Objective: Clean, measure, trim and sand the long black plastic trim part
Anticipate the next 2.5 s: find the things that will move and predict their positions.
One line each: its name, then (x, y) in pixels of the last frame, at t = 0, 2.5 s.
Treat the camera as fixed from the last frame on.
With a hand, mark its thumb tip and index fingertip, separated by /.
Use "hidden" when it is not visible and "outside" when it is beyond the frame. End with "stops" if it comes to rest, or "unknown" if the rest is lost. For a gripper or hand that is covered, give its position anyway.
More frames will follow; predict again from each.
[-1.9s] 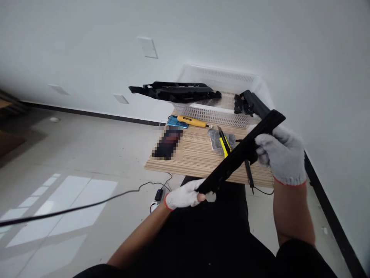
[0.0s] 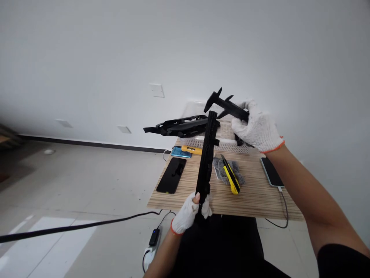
black caliper: (234, 109) (224, 148)
right hand: (235, 119)/(236, 108) (229, 149)/(228, 130)

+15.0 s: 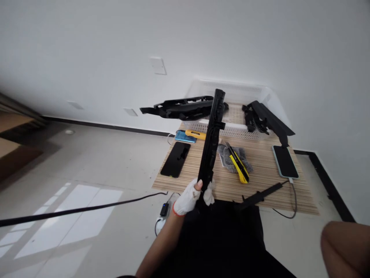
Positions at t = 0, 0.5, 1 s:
black caliper: (261, 195) (254, 193) (269, 176)
left hand: (201, 180)/(212, 187) (204, 178)/(213, 188) (206, 174)/(216, 186)

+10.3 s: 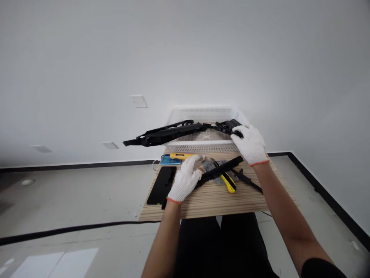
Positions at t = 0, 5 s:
left hand: (199, 169)/(201, 157) (214, 141)/(212, 127)
right hand: (234, 134)/(233, 130) (276, 167)/(272, 168)

